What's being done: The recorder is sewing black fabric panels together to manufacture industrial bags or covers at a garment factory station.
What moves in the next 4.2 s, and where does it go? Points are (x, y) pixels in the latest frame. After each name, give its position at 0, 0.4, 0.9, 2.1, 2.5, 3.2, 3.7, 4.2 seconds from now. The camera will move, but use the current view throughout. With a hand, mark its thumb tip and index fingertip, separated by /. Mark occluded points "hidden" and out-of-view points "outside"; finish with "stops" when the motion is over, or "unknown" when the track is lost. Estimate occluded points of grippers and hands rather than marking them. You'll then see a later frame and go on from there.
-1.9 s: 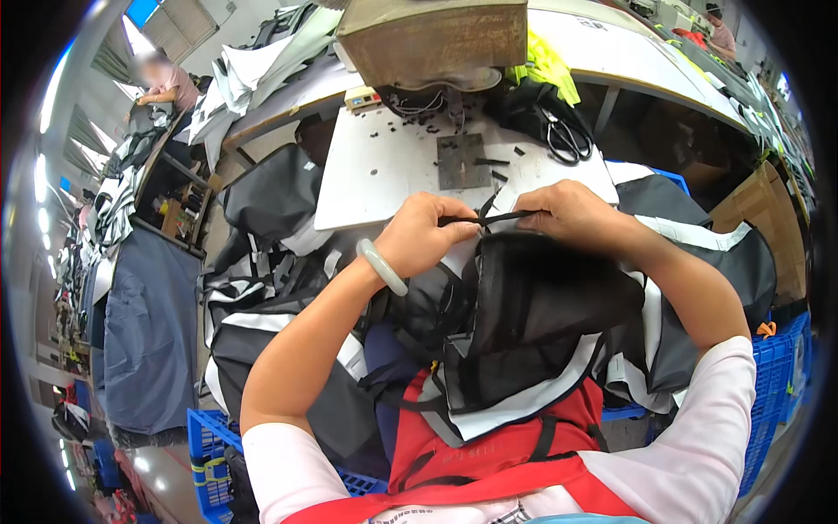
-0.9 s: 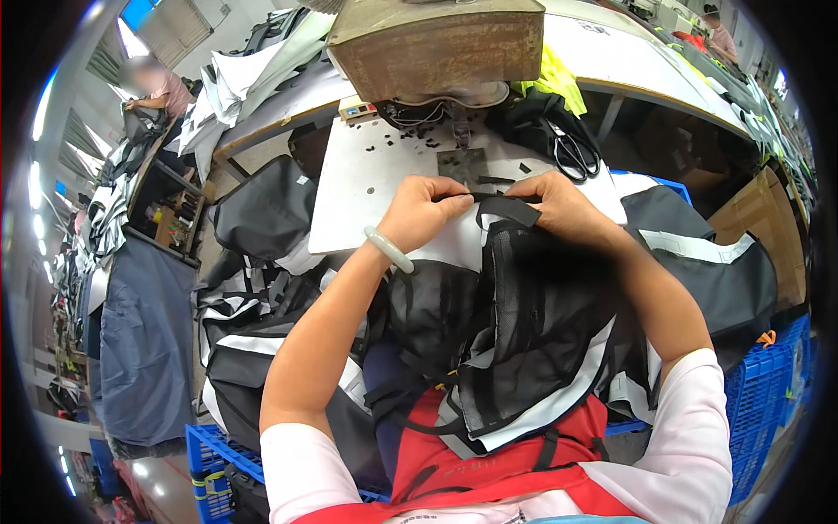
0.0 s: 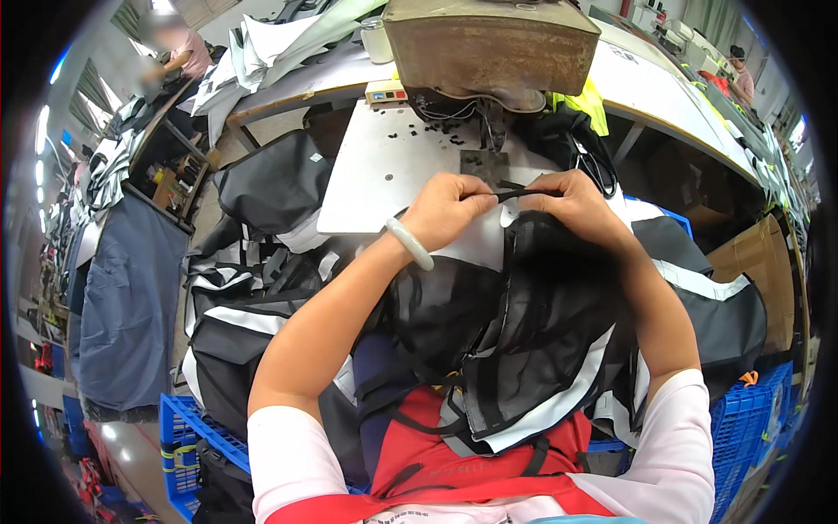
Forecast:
black and white fabric bag shell: (524, 314) (519, 301) (511, 300) (520, 345) (529, 334) (459, 377) (478, 353) (476, 365)
left hand: (492, 202)/(491, 203) (493, 168)/(488, 171) (491, 156)/(485, 155) (487, 334)/(490, 316) (419, 308)/(410, 311) (344, 364)/(346, 349) (378, 286)/(381, 274) (403, 275)/(397, 259)
right hand: (524, 201)/(525, 200) (524, 172)/(524, 180) (523, 157)/(519, 164) (634, 314)/(617, 301) (675, 303)/(662, 285) (472, 361)/(451, 356) (478, 356)/(464, 352) (468, 339)/(462, 332)

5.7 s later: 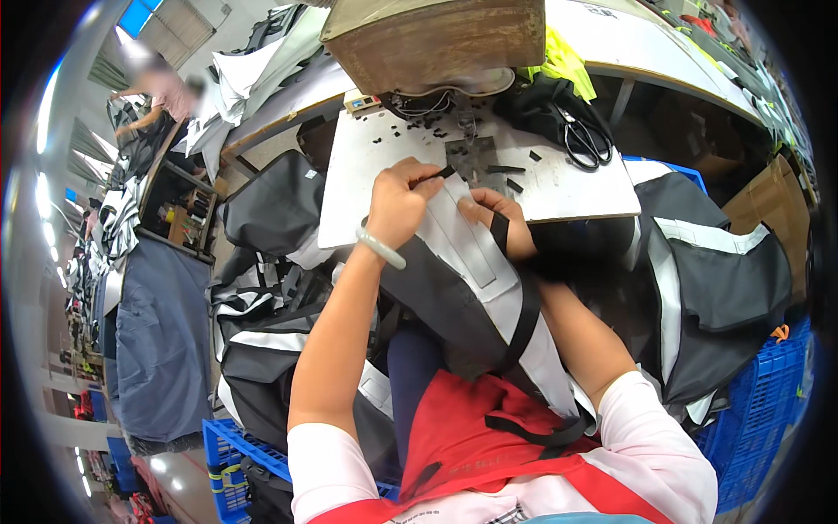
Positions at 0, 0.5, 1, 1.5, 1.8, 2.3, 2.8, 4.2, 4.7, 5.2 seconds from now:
black and white fabric bag shell: (478, 295) (488, 276) (492, 274) (477, 291) (469, 296) (469, 325) (462, 340) (474, 281) (483, 339) (531, 380)
left hand: (438, 184)/(436, 175) (458, 157)/(452, 146) (460, 155)/(456, 147) (436, 182)/(443, 182) (435, 184)/(442, 182) (449, 241)/(449, 249) (432, 246)/(429, 266) (447, 170)/(440, 159) (394, 305)/(391, 294) (301, 427)/(289, 417)
right hand: (463, 205)/(456, 208) (479, 179)/(475, 185) (481, 176)/(477, 179) (472, 218)/(470, 212) (468, 220)/(466, 215) (460, 276)/(459, 266) (448, 293)/(444, 285) (475, 201)/(472, 192) (517, 272)/(518, 256) (612, 297)/(612, 276)

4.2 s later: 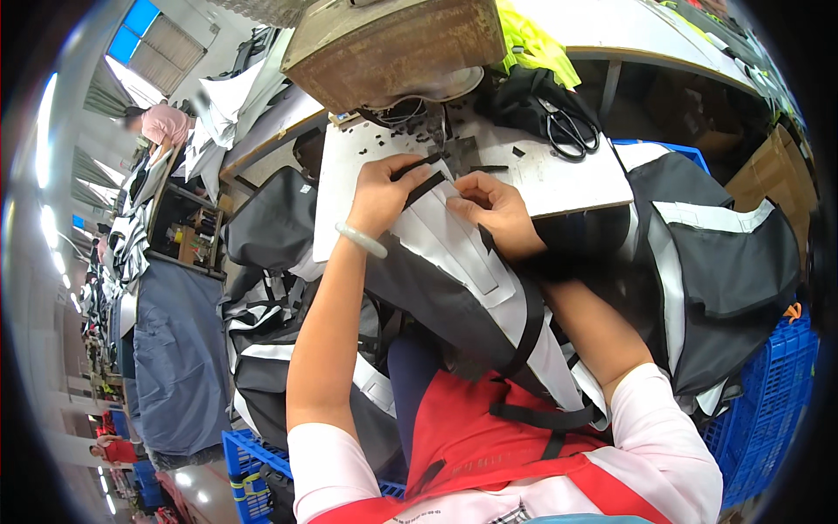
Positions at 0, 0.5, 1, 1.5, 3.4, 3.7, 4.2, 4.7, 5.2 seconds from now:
black and white fabric bag shell: (465, 282) (476, 340) (528, 377) (748, 300) (693, 212) stops
black and white fabric bag shell: (268, 373) (268, 373) (268, 373) (268, 373) (269, 430) (274, 480) (288, 497) (365, 448) (389, 360)
left hand: (426, 175)/(420, 164) (384, 312)/(381, 302) (299, 431)/(289, 423) (620, 270)/(616, 261) (236, 477)/(271, 497) (187, 502)/(225, 523) unknown
right hand: (454, 204)/(452, 195) (507, 270)/(508, 254) (613, 287)/(612, 265) unknown

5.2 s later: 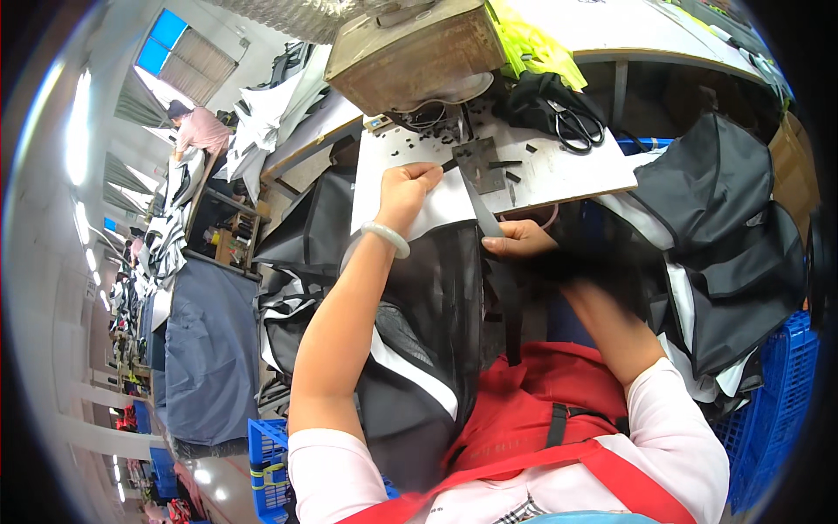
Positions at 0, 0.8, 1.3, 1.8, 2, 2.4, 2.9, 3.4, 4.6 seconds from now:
black and white fabric bag shell: (412, 327) (420, 297) (469, 365) (416, 411) (389, 440) (396, 428) (423, 413) (453, 387) (512, 353)
left hand: (440, 172)/(442, 171) (442, 159)/(443, 159) (432, 357)/(436, 305) (408, 410)/(409, 401) (438, 353)/(437, 341) (365, 420)/(369, 413) (369, 383)/(370, 374) (382, 317)/(386, 286) (521, 393)/(520, 389)
right hand: (484, 244)/(484, 253) (482, 223)/(488, 237) (549, 277)/(543, 275) (576, 310)/(571, 306) (476, 364)/(451, 340) (494, 346)/(495, 338) (547, 337)/(548, 326) (492, 284)/(489, 274) (571, 260)/(567, 243)

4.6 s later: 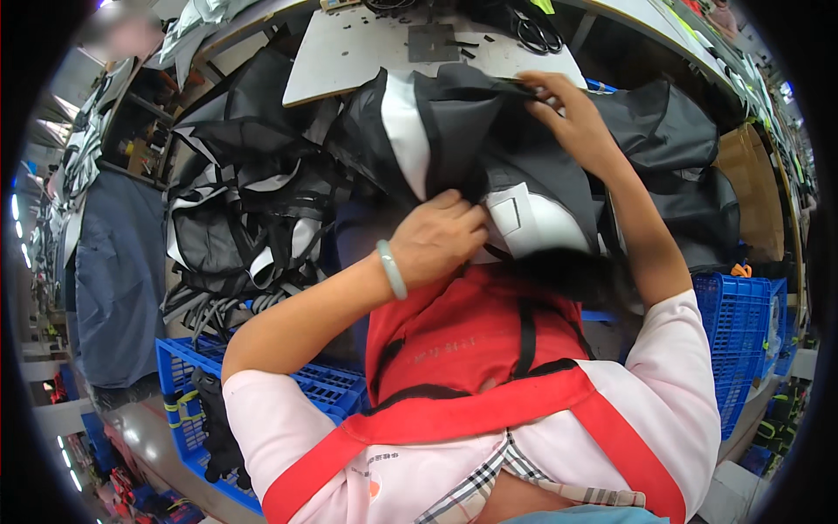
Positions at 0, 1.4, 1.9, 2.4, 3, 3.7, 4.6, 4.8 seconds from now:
black and white fabric bag shell: (484, 157) (432, 196) (431, 159) (425, 116) (430, 108) (427, 105) stops
left hand: (470, 247)/(469, 242) (389, 208)/(409, 167) (404, 106)/(414, 80) (397, 112)/(407, 100) (419, 49)/(422, 44) (418, 35)/(412, 33) (414, 22)/(409, 20) (413, 21)/(408, 19)
right hand: (536, 101)/(531, 90) (439, 245)/(431, 243) (461, 126)/(460, 124) (436, 124)/(436, 92) (451, 50)/(449, 53) (438, 31)/(439, 32) (434, 13)/(431, 22) (436, 10)/(432, 20)

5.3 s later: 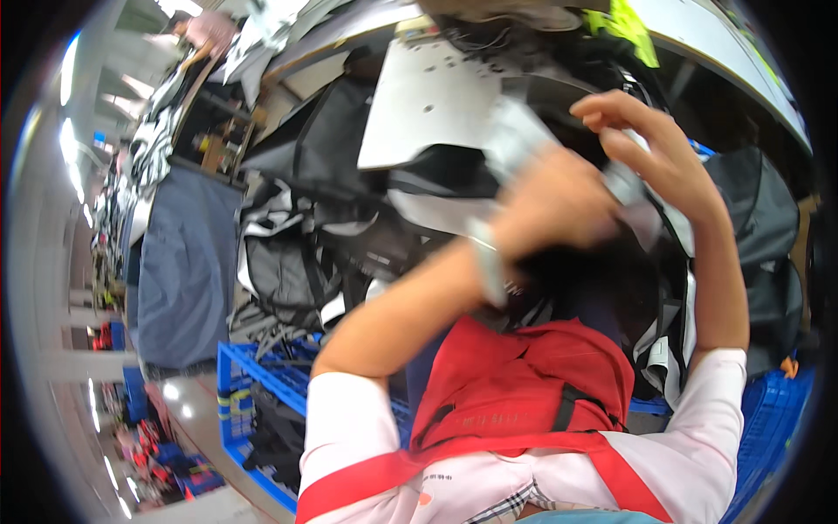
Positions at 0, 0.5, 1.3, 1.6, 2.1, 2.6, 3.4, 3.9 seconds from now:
black and white fabric bag shell: (543, 223) (555, 277) (595, 303) (570, 368) (566, 377) (569, 373) (665, 353) (651, 289)
black and white fabric bag shell: (314, 144) (314, 144) (310, 185) (320, 301) (343, 319) (346, 310) (366, 275) (382, 260)
left hand: (584, 218)/(596, 214) (591, 409)/(594, 407) (418, 235)/(419, 235) (440, 387)/(440, 387) (437, 401)/(447, 385) (455, 394)/(462, 371) (533, 237)/(540, 231) (520, 137)/(525, 153)
right hand: (592, 145)/(576, 111) (627, 309)/(626, 302) (752, 316)/(748, 301) (652, 252)/(635, 236) (490, 374)/(488, 354) (486, 383)/(494, 366) (581, 273)/(594, 256) (561, 159)/(564, 157)

